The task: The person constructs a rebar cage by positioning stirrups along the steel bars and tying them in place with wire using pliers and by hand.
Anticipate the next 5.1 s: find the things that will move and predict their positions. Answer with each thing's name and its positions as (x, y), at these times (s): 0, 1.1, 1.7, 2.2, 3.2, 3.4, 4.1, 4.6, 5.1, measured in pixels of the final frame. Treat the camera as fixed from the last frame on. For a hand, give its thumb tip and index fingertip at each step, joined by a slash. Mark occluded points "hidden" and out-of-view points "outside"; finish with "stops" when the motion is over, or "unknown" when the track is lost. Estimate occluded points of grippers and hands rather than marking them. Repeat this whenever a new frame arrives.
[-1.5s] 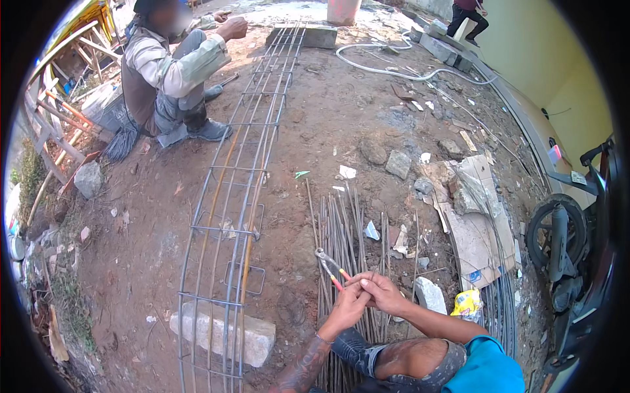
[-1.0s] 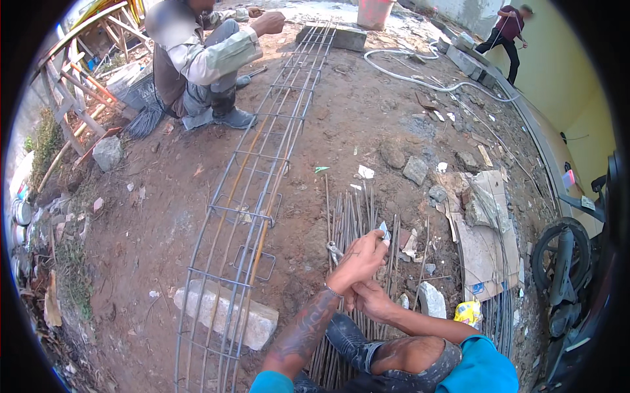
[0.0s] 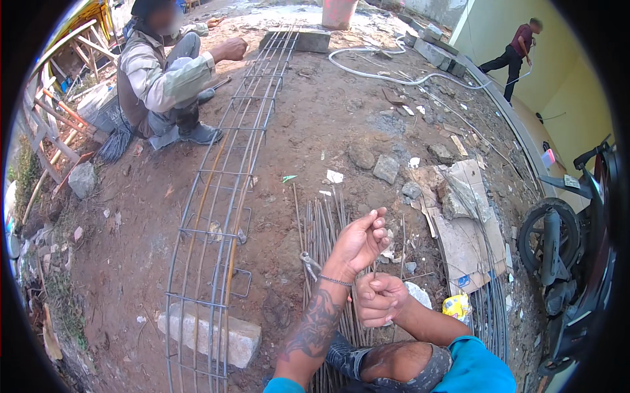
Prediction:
thin tie wire: (375, 263) (380, 279) (370, 250) (397, 264) (377, 268) (360, 280) hidden hidden hidden
left hand: (374, 212)/(385, 211) (373, 232)/(378, 248) (353, 238)/(363, 250) (380, 250)/(389, 269) (349, 261)/(362, 275) (355, 259)/(354, 275) (352, 322)/(353, 294) (351, 325)/(352, 298) (364, 330)/(371, 305)
right hand: (372, 284)/(372, 296) (391, 282)/(380, 306) (405, 239)/(399, 267) (400, 255)/(399, 272) (371, 261)/(364, 273) (358, 281)/(351, 305) (330, 293)/(336, 315) (328, 304)/(342, 318) (340, 317)/(346, 327)

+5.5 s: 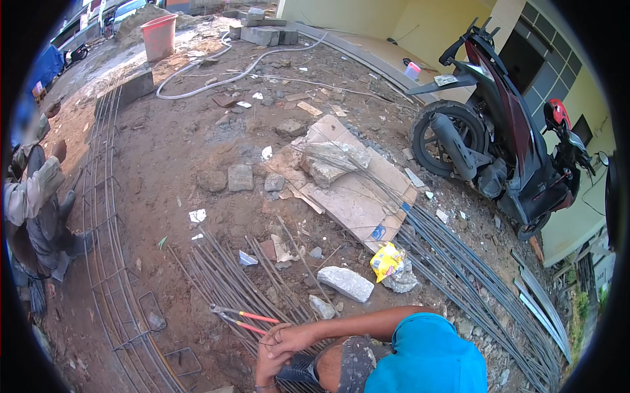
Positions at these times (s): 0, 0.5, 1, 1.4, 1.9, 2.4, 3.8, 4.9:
thin tie wire: hidden hidden hidden hidden (279, 336) (284, 336) (275, 333) (268, 327)
left hand: (296, 351)/(286, 326) (302, 344)/(289, 322) (300, 345)/(291, 327) (293, 352)/(288, 328) (309, 340)/(287, 321) (313, 345)/(284, 322) (300, 343)/(280, 318) (287, 334)/(276, 327)
right hand: (269, 356)/(282, 357) (281, 357)/(296, 354) (270, 350)/(284, 355) (278, 349)/(288, 354) (283, 355)/(303, 353) (286, 363)/(309, 353) (270, 356)/(288, 347) (261, 330)/(269, 318)

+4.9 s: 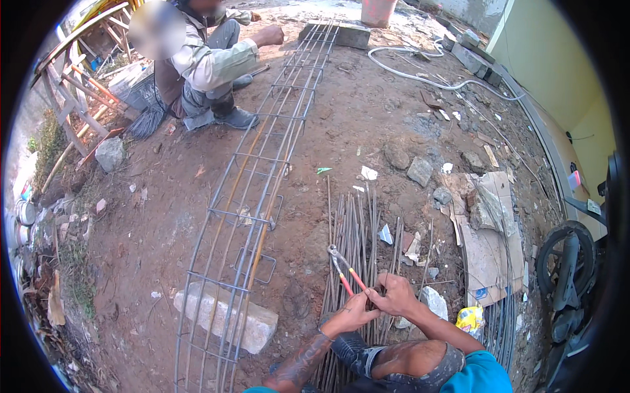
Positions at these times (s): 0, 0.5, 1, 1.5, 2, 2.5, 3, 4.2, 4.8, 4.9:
long steel rebar cage: (239, 211) (239, 211) (239, 211) (239, 211) (239, 211) (239, 211) (220, 280) (178, 310) (201, 303) (201, 309)
thin tie wire: (374, 295) (365, 293) (366, 296) (358, 291) (388, 302) (440, 272) hidden hidden hidden hidden
left hand: (383, 311)/(378, 300) (376, 302)/(371, 300) (374, 302)/(373, 314) (367, 295)/(368, 304) (293, 291)/(280, 293) (333, 288)/(316, 273) outside outside outside outside
right hand: (370, 292)/(381, 289) (362, 284)/(371, 287) (362, 284)/(370, 287) (354, 278)/(367, 287) (387, 299)/(391, 304) (436, 271)/(436, 275) (236, 318)/(226, 309) (152, 365)/(150, 351) (202, 380)/(190, 361) (205, 383)/(190, 364)

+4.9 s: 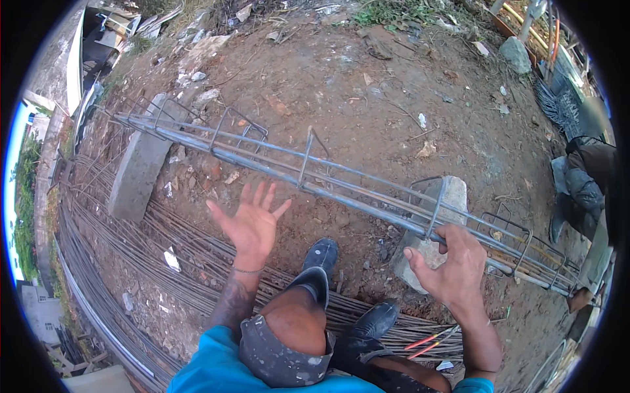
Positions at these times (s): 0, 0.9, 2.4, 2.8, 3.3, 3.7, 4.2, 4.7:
long steel rebar cage: (472, 236) (483, 262) (472, 257) (414, 243) (419, 239) (459, 250) (455, 251) (470, 248)
thin tie wire: hidden hidden hidden hidden hidden hidden (485, 365) (445, 349)
left hand: (210, 199)/(255, 181) (229, 184)/(257, 168) (244, 219)/(274, 192) (239, 212)/(251, 188) (238, 194)/(261, 170) (241, 191)/(263, 174) (247, 210)/(249, 208) (373, 211)/(386, 192)
right hand: (414, 252)/(441, 238) (400, 289)/(408, 282) (369, 180)/(384, 184) (348, 182)/(363, 187) (358, 164)/(372, 170) (380, 159)/(389, 156) (487, 364)/(486, 362) (445, 352)/(447, 350)

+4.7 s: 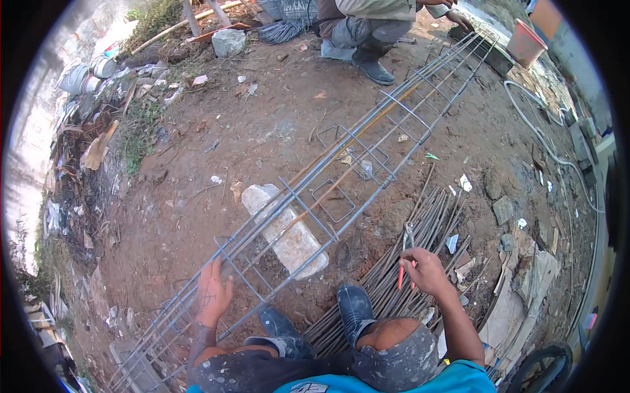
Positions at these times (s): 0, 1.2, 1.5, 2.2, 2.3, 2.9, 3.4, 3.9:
long steel rebar cage: (330, 192) (326, 189) (317, 199) (320, 198) (322, 202) (325, 198) (326, 192) (325, 201)
thin tie wire: (404, 260) (388, 272) (388, 257) hidden hidden hidden hidden (345, 208)
left hand: (229, 278)/(220, 262) (227, 267)/(224, 260) (233, 265)/(229, 259) (229, 267)/(227, 260) (229, 268)/(226, 259) (216, 267)/(212, 264) (208, 268)/(201, 261) (224, 279)/(222, 275)
right hand: (405, 262)/(407, 257) (388, 276)/(389, 271) (388, 258)/(388, 254) (274, 249)/(279, 230) (276, 242)/(284, 220) (274, 260)/(271, 243) (291, 262)/(285, 246) (345, 211)/(344, 205)

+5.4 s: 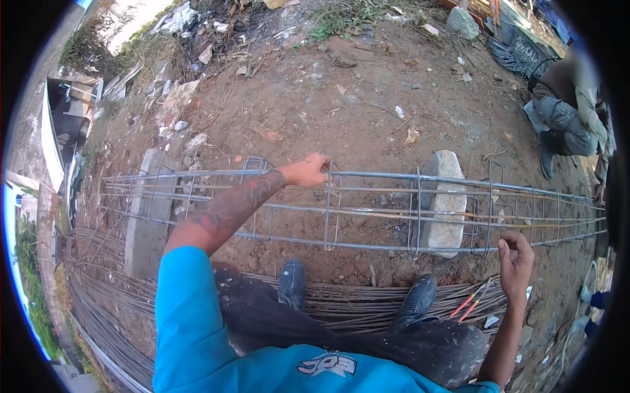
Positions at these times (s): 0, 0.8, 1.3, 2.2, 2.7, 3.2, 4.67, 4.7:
long steel rebar cage: (463, 211) (451, 212) (460, 211) (472, 213) (472, 210) (471, 208) (476, 210) (476, 211)
thin tie wire: (503, 241) hidden hidden (429, 332) (458, 261) (453, 257) (457, 274) (457, 274)
left hand: (330, 177)/(329, 168) (356, 162)/(339, 177) (353, 162)/(336, 175) (338, 153)/(322, 163) (334, 155)/(319, 166) stops
right hand: (503, 240)/(504, 236) (343, 216)/(357, 205) (343, 215)/(354, 207) (429, 333)/(430, 334) (455, 264)/(457, 265) (446, 257)/(445, 261) (451, 275)/(456, 277) (452, 276)/(458, 278)

